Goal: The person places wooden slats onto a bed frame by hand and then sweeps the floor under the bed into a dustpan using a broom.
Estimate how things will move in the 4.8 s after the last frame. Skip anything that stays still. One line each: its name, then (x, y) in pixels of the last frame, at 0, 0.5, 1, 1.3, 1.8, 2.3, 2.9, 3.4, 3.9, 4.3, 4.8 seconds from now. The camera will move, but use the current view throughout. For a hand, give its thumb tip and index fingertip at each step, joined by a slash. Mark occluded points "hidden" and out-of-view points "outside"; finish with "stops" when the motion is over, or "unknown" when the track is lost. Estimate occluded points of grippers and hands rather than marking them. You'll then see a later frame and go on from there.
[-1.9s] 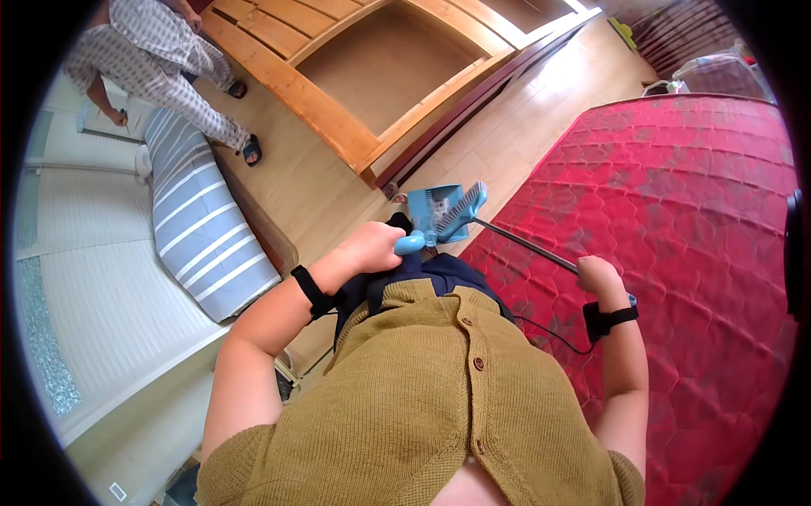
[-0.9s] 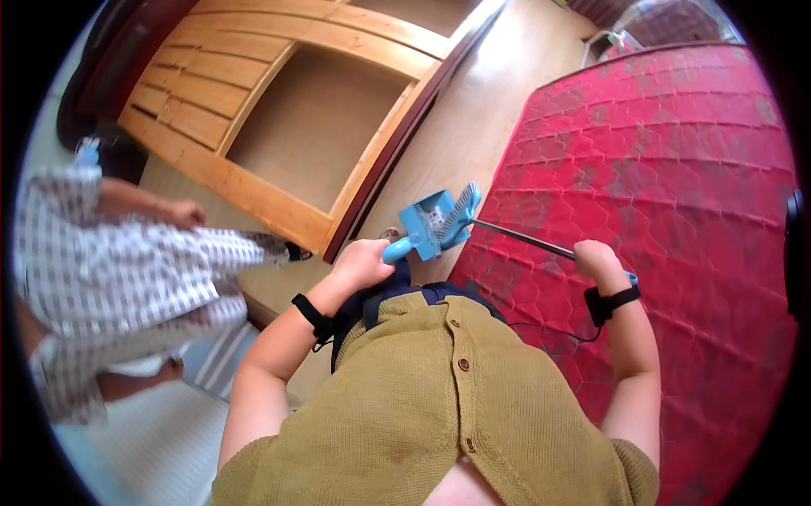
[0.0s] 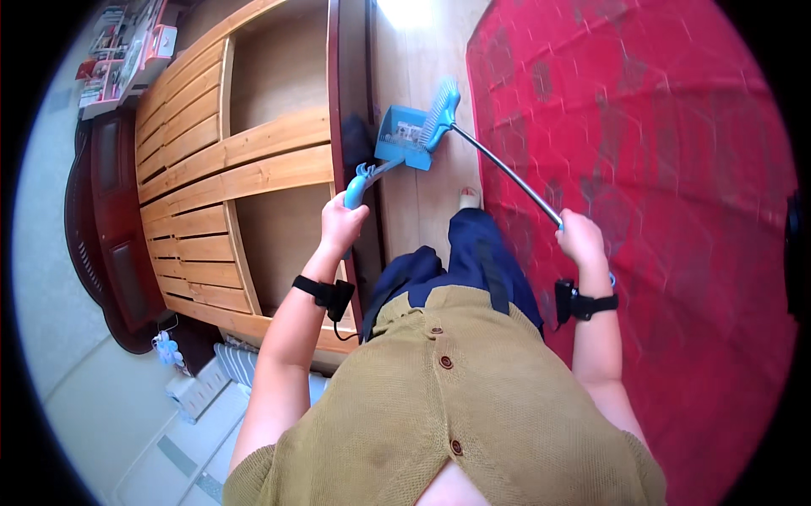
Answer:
blue long-handled dustpan: (403, 138) (376, 9) outside outside outside outside outside outside outside outside hidden
blue broom with metal handle: (492, 158) (469, 36) outside outside outside outside outside hidden outside outside outside
left hand: (363, 207)/(359, 204) (338, 75)/(336, 75) outside outside outside outside outside outside outside outside outside
right hand: (564, 230)/(567, 226) (551, 113)/(557, 102) (470, 8)/(479, 8) outside outside unknown

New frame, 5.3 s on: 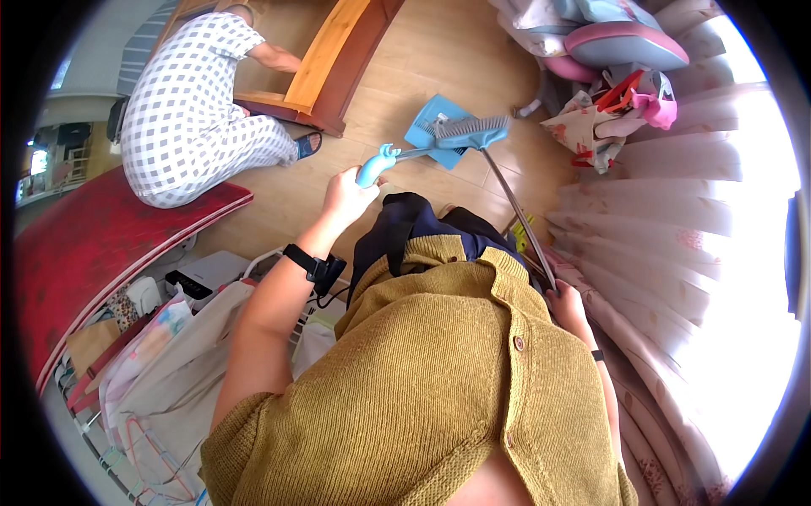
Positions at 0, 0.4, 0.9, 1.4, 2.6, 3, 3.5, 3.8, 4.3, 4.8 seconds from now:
blue long-handled dustpan: (437, 132) (441, 129) (436, 102) (397, 86) (386, 65) stops
blue broom with metal handle: (509, 196) (513, 209) (514, 226) (514, 182) (482, 23) (477, 20) (475, 25) (476, 29) stops
left hand: (376, 185)/(369, 181) (370, 188)/(368, 187) (383, 157)/(378, 160) (355, 124)/(349, 130) (353, 111)/(349, 112) stops
right hand: (550, 293)/(554, 283) (554, 312)/(559, 300) (551, 344)/(558, 335) (540, 284)/(543, 275) (524, 32)/(519, 37) (521, 19)/(516, 23) (523, 22)/(516, 27) (527, 28)/(519, 33) (534, 33)/(525, 38) (537, 28)/(529, 34)

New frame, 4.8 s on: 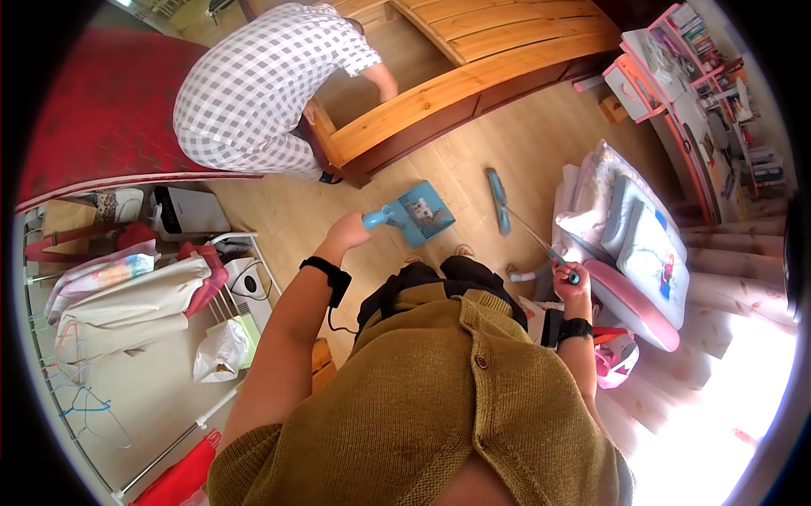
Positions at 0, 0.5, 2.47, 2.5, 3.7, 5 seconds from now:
blue long-handled dustpan: (421, 214) (417, 216) (389, 223) stops
blue broom with metal handle: (526, 228) (524, 226) (473, 244) (474, 243) (498, 266) (494, 265)
left hand: (367, 235)/(365, 226) (365, 235)/(365, 227) (342, 258)/(339, 254) stops
right hand: (567, 263)/(558, 260) (567, 261)/(557, 258) (532, 335)/(528, 306) (534, 333)/(529, 304) (542, 322)/(537, 306) (540, 322)/(534, 308)

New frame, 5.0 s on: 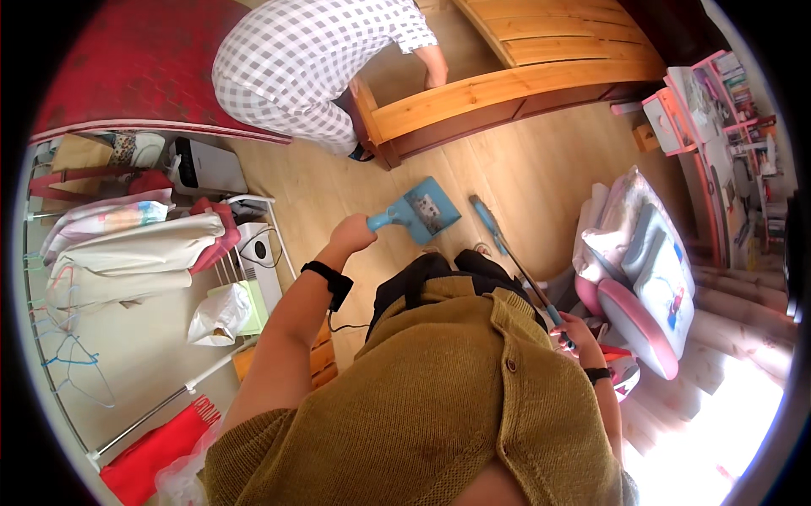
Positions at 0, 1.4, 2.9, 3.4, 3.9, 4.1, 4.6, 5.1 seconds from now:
left hand: (370, 235)/(368, 231) (370, 235)/(369, 231) (370, 234)/(368, 231) (370, 234)/(368, 231) (369, 235)/(367, 231) (369, 235)/(367, 231) (370, 236)/(367, 232) (365, 257)/(361, 250)

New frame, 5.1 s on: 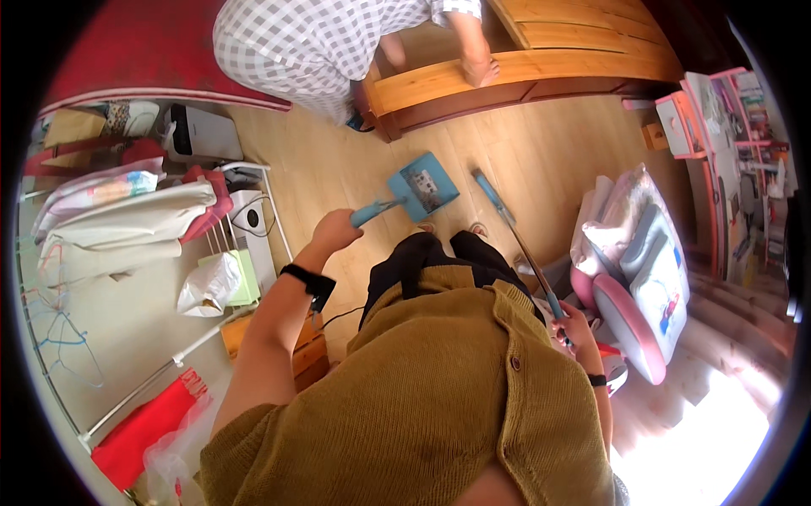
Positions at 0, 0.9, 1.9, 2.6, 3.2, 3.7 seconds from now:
blue long-handled dustpan: (422, 187) (354, 280) (281, 279) (272, 283) (306, 313) (326, 310)
blue broom with metal handle: (521, 243) (468, 194) (261, 172) (306, 169) (424, 239) (459, 228)
left hand: (358, 232)/(354, 224) (351, 387)/(341, 384) (313, 376)/(309, 374) (294, 374)/(294, 380) (307, 383)/(304, 383) (304, 376)/(298, 374)
right hand: (556, 324)/(554, 302) (514, 237)/(509, 216) (309, 173)/(309, 164) (364, 164)/(356, 154) (503, 273)/(496, 255) (515, 285)/(514, 269)

